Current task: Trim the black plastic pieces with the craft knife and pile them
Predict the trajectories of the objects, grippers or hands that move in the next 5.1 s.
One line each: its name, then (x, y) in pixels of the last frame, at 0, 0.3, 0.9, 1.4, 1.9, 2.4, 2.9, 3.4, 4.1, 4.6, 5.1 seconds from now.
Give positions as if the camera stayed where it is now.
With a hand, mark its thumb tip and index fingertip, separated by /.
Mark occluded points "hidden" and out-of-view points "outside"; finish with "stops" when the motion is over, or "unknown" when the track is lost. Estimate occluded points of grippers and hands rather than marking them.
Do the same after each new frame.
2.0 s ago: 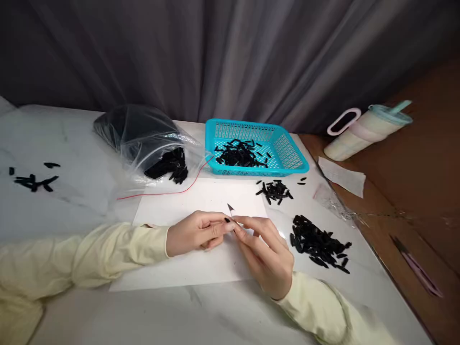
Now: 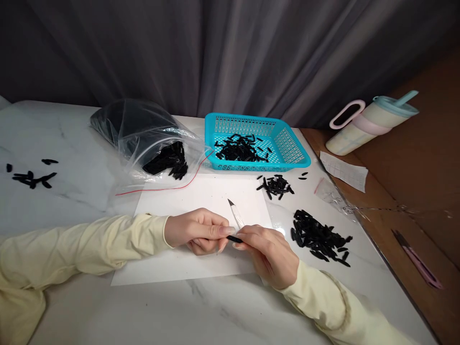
left hand: (234, 230)/(218, 248) (235, 227)/(220, 249) (236, 226)/(212, 247) (237, 225)/(216, 247) (235, 226)/(216, 249) (235, 225)/(215, 246) (235, 224)/(212, 246) (235, 225)/(211, 245) (235, 225)/(212, 245) (237, 227)/(213, 246) (219, 189)/(231, 213)
right hand: (244, 242)/(238, 242) (244, 244)/(236, 240) (242, 243)/(238, 239) (242, 241)/(238, 239) (239, 243)/(239, 241) (238, 240)/(237, 234) (240, 240)/(238, 237) (241, 242)/(237, 240) (239, 241)/(237, 243) (243, 248)/(237, 247) (249, 148)/(252, 144)

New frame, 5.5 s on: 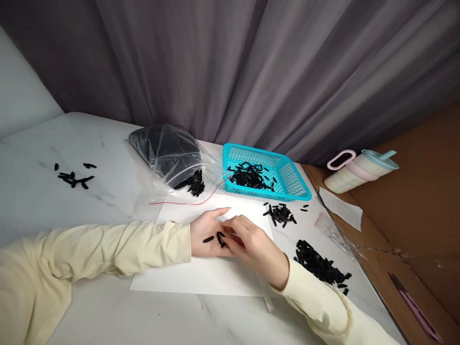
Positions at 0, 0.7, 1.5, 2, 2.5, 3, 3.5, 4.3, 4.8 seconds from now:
small black plastic piece: (224, 244) (252, 247) (248, 249) (240, 255) (248, 258) (248, 252) (247, 252) (299, 243) hidden
left hand: (233, 208)/(239, 226) (248, 225)/(244, 251) (249, 240)/(238, 257) (246, 244)/(238, 258) (249, 254)/(238, 264) (248, 245)/(240, 257) (248, 244)/(240, 255) (237, 219)/(241, 238) (230, 205)/(246, 222)
right hand: (227, 236)/(222, 232) (254, 250)/(255, 252) (254, 255)/(246, 250) (239, 261)/(247, 247) (242, 259)/(252, 260) (253, 259)/(246, 253) (255, 259)/(245, 253) (306, 254)/(302, 249) (241, 248)/(234, 239)

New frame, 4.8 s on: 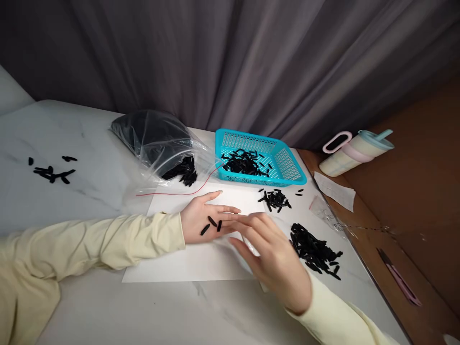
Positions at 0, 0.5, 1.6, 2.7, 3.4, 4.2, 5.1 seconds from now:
small black plastic piece: (219, 226) (234, 233) (242, 239) (243, 242) (242, 241) (242, 240) hidden
small black plastic piece: (212, 221) (224, 231) hidden hidden hidden hidden (241, 243)
left hand: (223, 193)/(240, 210) (236, 208)/(242, 226) (244, 229)/(232, 246) (245, 233)/(231, 249) (243, 230)/(227, 252) (241, 230)/(228, 251) (225, 199)/(229, 211)
right hand: (234, 236)/(227, 227) (245, 239)/(237, 236) (252, 243)/(245, 241) (257, 249)/(249, 243) (257, 249)/(249, 242) (252, 247)/(248, 242) (275, 254)/(268, 246)

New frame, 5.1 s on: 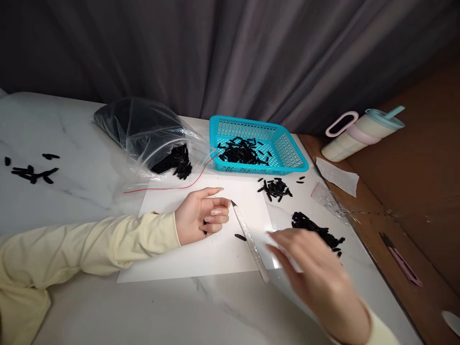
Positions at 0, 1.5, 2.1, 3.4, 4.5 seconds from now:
small black plastic piece: (204, 222) (244, 235) (239, 232) (237, 235) (299, 232)
left hand: (222, 191)/(226, 204) (238, 226)/(232, 242) (234, 222)/(228, 242) (231, 227)/(227, 248) (237, 218)/(210, 241)
right hand: (276, 246)/(268, 238) (248, 230)/(258, 257) (248, 229)/(238, 244) (246, 233)/(242, 248) (297, 235)/(303, 234)

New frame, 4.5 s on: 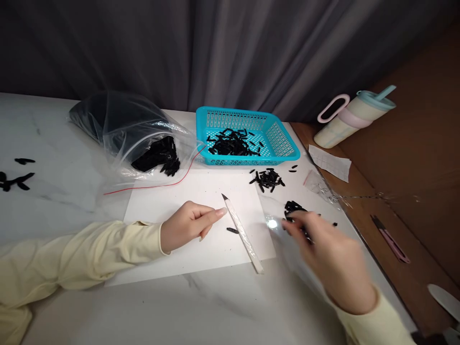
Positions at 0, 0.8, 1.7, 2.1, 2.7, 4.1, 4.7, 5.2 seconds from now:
left hand: (226, 212)/(199, 237) (223, 213)/(227, 242) (223, 220)/(215, 243) (222, 220)/(213, 244) (222, 225)/(218, 243) (90, 213)/(103, 205) (89, 204)/(105, 199) (90, 211)/(109, 206)
right hand: (288, 224)/(294, 222) (241, 218)/(236, 223) (234, 234)/(228, 233) (235, 235)/(228, 233) (236, 237)/(230, 236) (122, 138)/(126, 117) (120, 134)/(128, 112) (125, 130)/(132, 121)

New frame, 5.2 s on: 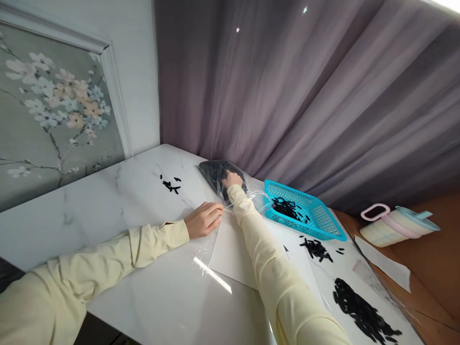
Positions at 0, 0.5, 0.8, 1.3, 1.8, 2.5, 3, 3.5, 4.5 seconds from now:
handful of black plastic pieces: hidden hidden (251, 210) (248, 234) (249, 240) (262, 252) (262, 253) (256, 248) (256, 248)
left hand: (220, 218)/(223, 219) (221, 223)/(224, 225) (222, 225)/(225, 228) (225, 227)/(233, 228) (248, 244)/(247, 223) (275, 262)/(273, 241) (272, 261)/(278, 240) (257, 216)/(253, 214) (258, 214)/(254, 212)
right hand: (223, 179)/(227, 175) (233, 180)/(234, 180) (241, 195)/(241, 202) (248, 240)/(243, 227) (248, 249)/(246, 226) (306, 254)/(296, 249) (294, 261)/(287, 255) (295, 261)/(288, 260) (296, 259)/(288, 255)

